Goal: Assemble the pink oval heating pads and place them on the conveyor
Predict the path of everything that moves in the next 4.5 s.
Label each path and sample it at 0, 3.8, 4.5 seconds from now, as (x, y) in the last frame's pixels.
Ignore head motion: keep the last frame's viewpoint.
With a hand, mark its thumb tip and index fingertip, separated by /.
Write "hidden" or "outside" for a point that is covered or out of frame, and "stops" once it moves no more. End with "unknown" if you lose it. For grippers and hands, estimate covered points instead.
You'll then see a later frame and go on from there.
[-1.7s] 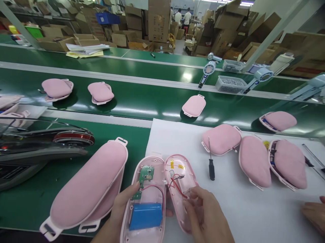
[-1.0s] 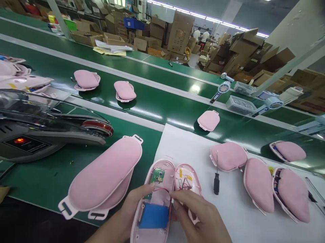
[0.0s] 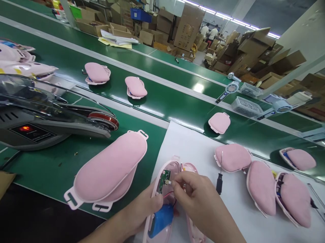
pink pad shell with battery and circuit board: (161, 204) (166, 205) (168, 214)
left hand: (164, 199)/(181, 178) (173, 206)/(184, 180) (185, 223)/(177, 171)
right hand: (176, 185)/(175, 197) (181, 194)/(183, 212) (182, 203)/(190, 218)

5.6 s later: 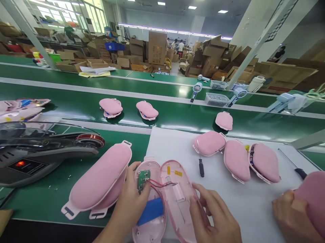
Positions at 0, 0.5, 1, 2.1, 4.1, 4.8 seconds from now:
pink pad shell with battery and circuit board: (150, 201) (148, 206) (144, 211) (139, 210) (145, 200) (170, 174)
pink padded heating pad cover: (180, 199) (165, 195) (161, 200) (155, 203) (150, 207) (170, 181)
left hand: (147, 177)/(141, 164) (143, 189)/(153, 183) (140, 188)/(153, 163) (141, 182)/(149, 180) unknown
right hand: (190, 198)/(188, 187) (165, 203)/(169, 182) (167, 201)/(166, 175) (158, 212)/(160, 181) (160, 151)/(149, 188) (188, 184)/(185, 174)

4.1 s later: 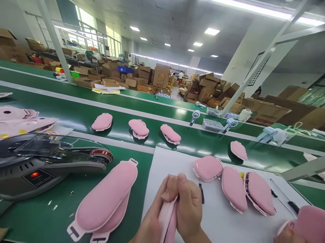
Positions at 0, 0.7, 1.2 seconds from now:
pink pad shell with battery and circuit board: (166, 215) (175, 197) (178, 205)
pink padded heating pad cover: (173, 219) (175, 205) (179, 212)
right hand: (177, 173)/(166, 205) (192, 209)/(189, 198) (196, 215)/(190, 204)

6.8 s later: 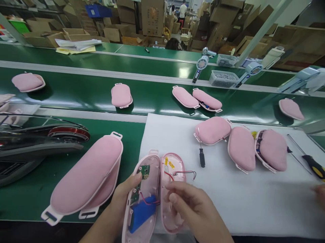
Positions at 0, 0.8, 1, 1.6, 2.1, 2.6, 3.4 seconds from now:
pink pad shell with battery and circuit board: hidden (137, 205) (137, 206) (137, 205) (138, 228) (137, 225) (129, 233)
right hand: (170, 195)/(161, 190) (157, 181)/(160, 197) (154, 180)/(158, 192) (154, 187)/(155, 196) (153, 186)/(154, 198) (186, 184)/(185, 184) (161, 188)/(166, 192)

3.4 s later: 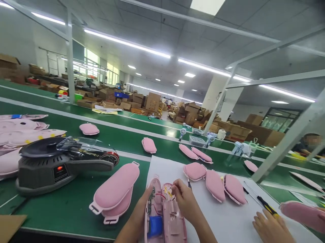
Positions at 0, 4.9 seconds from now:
pink pad shell with battery and circuit board: (154, 213) (164, 193)
pink padded heating pad cover: (173, 215) (176, 193)
left hand: (157, 183)/(169, 182) (162, 182)/(171, 174)
right hand: (171, 185)/(173, 193) (183, 191)/(180, 182)

